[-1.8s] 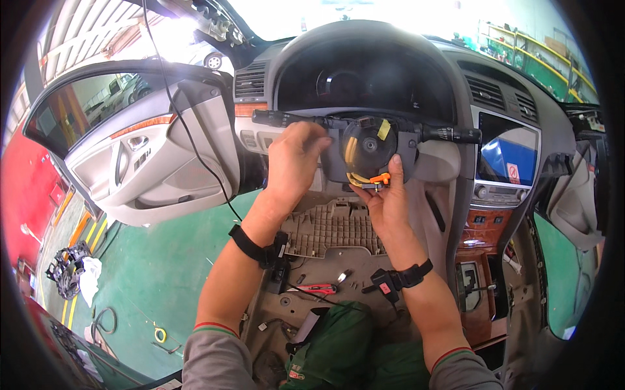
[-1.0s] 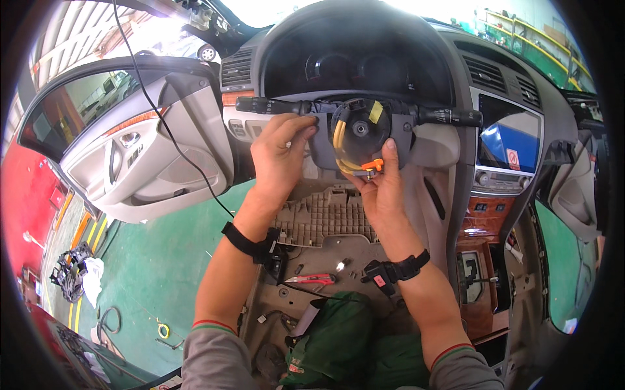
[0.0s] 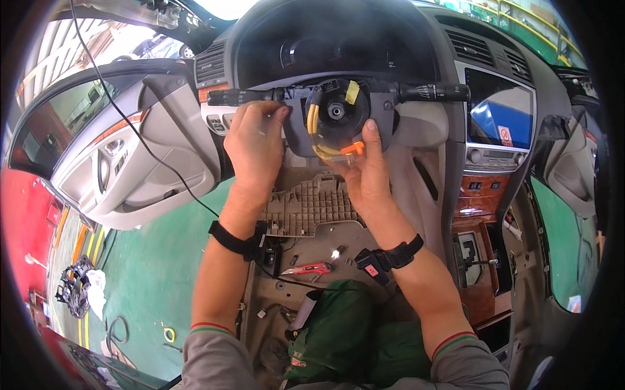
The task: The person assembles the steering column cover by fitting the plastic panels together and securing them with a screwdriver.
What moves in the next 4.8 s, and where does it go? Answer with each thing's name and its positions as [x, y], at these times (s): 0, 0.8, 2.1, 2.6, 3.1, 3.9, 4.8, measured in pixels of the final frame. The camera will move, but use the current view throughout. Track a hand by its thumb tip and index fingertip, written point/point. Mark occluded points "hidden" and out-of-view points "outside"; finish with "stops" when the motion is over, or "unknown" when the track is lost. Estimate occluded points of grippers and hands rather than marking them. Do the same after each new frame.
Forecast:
right hand: [372, 124]/[346, 124] [374, 126]/[346, 126] [321, 162]/[324, 131] [318, 161]/[321, 133] [322, 156]/[320, 133] [323, 151]/[323, 130] [321, 153]/[319, 136]

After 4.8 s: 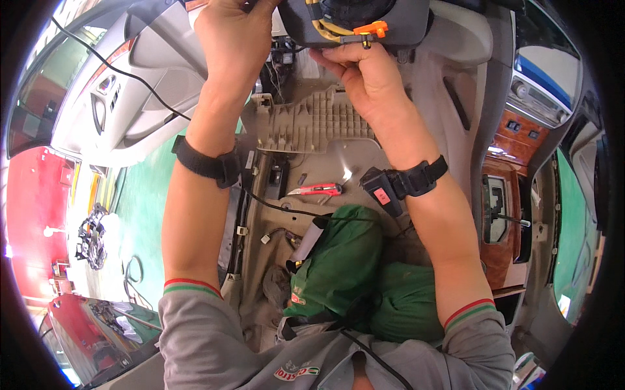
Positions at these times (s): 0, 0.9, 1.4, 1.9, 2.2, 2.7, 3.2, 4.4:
black-handled screwdriver: hidden hidden hidden [388, 193] [388, 193] [376, 192] [403, 144] outside
left hand: outside outside [281, 9]/outside [304, 27]/outside [298, 19]/outside [313, 30]/outside [348, 54]/outside [359, 56]/outside
right hand: [328, 49]/[326, 30] [327, 54]/[326, 29] [326, 56]/[329, 30] [340, 53]/[334, 40] [368, 95]/[368, 95] [384, 193]/[378, 185] [401, 147]/[414, 136] outside

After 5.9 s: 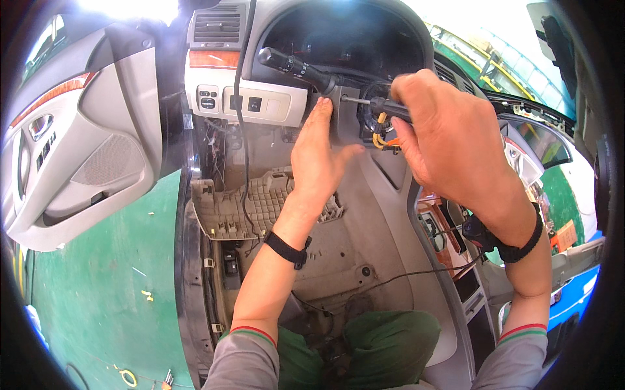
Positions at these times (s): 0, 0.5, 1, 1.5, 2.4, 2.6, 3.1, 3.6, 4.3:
black-handled screwdriver: [385, 105] [384, 101] [386, 108] [384, 104] [381, 107] [384, 100] [383, 104] [433, 86] [452, 132]
right hand: [387, 111]/[413, 101] [399, 112]/[424, 104] [390, 116]/[420, 109] [387, 122]/[418, 113] [390, 118]/[410, 115] [396, 107]/[414, 114] [392, 111]/[413, 117] [442, 101]/[449, 101] [454, 134]/[456, 130]

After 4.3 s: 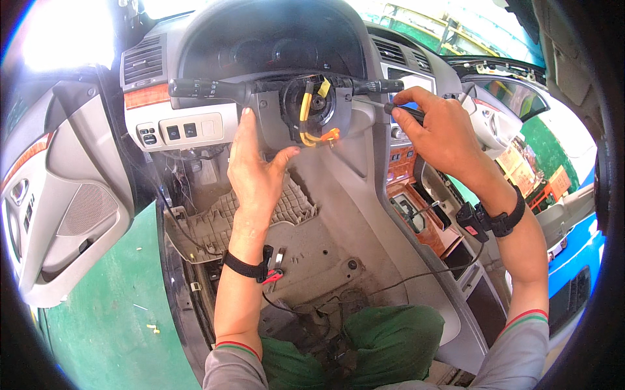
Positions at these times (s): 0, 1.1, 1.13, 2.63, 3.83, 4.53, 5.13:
black-handled screwdriver: [395, 110] [391, 103] [390, 103] [387, 96] stops
right hand: [398, 112]/[402, 106] [403, 105]/[409, 97] [402, 103]/[410, 95] [398, 99]/[402, 81] [393, 107]/[403, 106] [393, 102]/[407, 104] [395, 105]/[406, 119]

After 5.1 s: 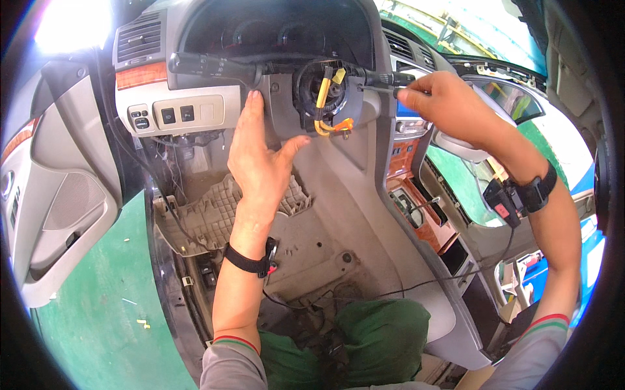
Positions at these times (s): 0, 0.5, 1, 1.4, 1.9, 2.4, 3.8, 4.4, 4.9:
black-handled screwdriver: [400, 94] [400, 92] [401, 97] [402, 93] [399, 95] [399, 92] [375, 81] [333, 95] [333, 96]
right hand: [410, 100]/[418, 116] [408, 92]/[420, 106] [411, 113]/[421, 105] [409, 90]/[420, 106] [402, 103]/[419, 105] [403, 91]/[420, 105] [358, 102]/[364, 95] [332, 102]/[335, 86] [332, 107]/[338, 87]

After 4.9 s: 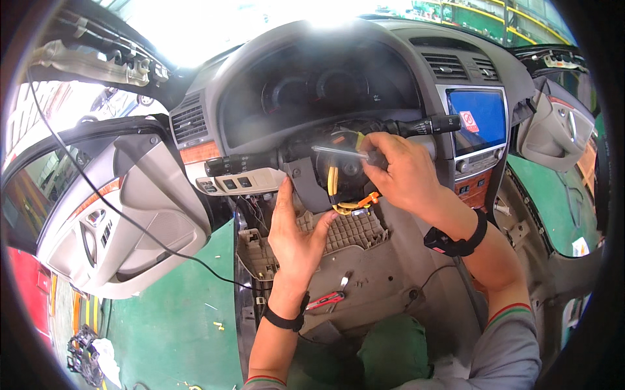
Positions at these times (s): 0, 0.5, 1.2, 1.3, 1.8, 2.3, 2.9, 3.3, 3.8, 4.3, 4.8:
black-handled screwdriver: [365, 157] [377, 132] [328, 96] [324, 96] [329, 99] [343, 91] [359, 120] [385, 103] [378, 213] [375, 226] [367, 229]
strip of yellow tape: [360, 141] [362, 135] [341, 120] [338, 122] [337, 125] [341, 121] [354, 111] [361, 85] [340, 132] hidden hidden
left hand: [332, 215]/[285, 179] [323, 221]/[283, 185] [314, 227]/[278, 189] [307, 225]/[278, 193] [288, 153]/[287, 131] [310, 140]/[316, 135] [303, 155]/[305, 150] [344, 140]/[339, 145] [336, 157]/[331, 160] [312, 204]/[307, 190] [298, 207]/[301, 197]
right hand: [367, 167]/[369, 146] [374, 140]/[378, 126] [341, 106]/[346, 92] [338, 107]/[341, 93] [338, 108]/[340, 94] [342, 99]/[348, 97] [361, 134]/[366, 108] [374, 105]/[381, 92] [374, 209]/[359, 184] [367, 226]/[358, 207] [364, 231]/[351, 204]

